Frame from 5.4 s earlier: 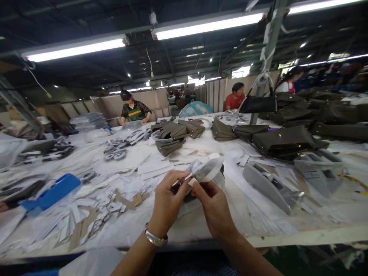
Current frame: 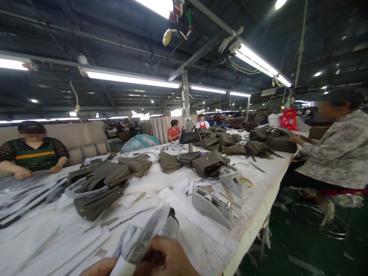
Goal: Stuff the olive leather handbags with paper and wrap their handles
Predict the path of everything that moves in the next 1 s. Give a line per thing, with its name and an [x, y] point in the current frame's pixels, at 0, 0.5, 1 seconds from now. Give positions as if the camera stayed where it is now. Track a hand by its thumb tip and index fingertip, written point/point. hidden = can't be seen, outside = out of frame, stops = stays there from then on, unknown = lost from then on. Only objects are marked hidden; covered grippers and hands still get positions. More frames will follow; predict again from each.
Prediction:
olive handbag with wrapped handle: [151, 242] [139, 262] [137, 268]
right hand: outside/[131, 266] [135, 264]/[129, 268] [129, 271]/[126, 266]

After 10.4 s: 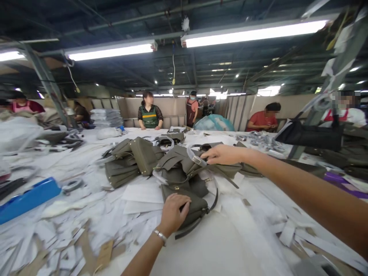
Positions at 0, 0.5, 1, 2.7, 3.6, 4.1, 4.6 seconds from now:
olive handbag with gold clasp: [185, 201] [183, 207] [181, 204] outside outside outside outside
left hand: [190, 203]/[194, 202] [168, 223]/[165, 210] [165, 236]/[170, 225] outside outside unknown
right hand: [209, 162]/[201, 159] [201, 205]/[202, 195] [208, 180]/[207, 172] outside outside unknown

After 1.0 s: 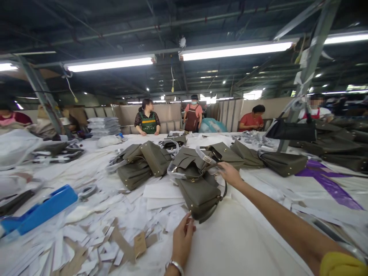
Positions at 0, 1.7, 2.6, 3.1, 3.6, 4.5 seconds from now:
olive handbag with gold clasp: [200, 194] outside outside outside outside outside
left hand: [192, 220]/[192, 214] outside outside unknown
right hand: [218, 172]/[216, 166] [261, 255]/[246, 241] outside unknown

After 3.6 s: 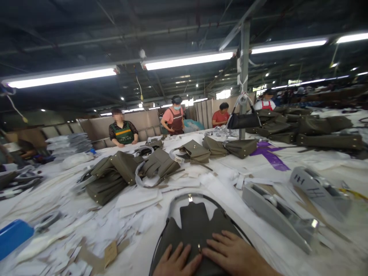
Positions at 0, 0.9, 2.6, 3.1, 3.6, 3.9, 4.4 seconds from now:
olive handbag with gold clasp: [198, 242] [183, 239] stops
translucent white wrapping sheet: hidden hidden hidden [212, 182] [199, 214] [187, 241] [189, 247]
left hand: [187, 272]/[201, 256] outside/[201, 265] unknown
right hand: [216, 262]/[202, 249] outside/[201, 267] [191, 166]/[192, 162] [194, 164]/[195, 163] unknown

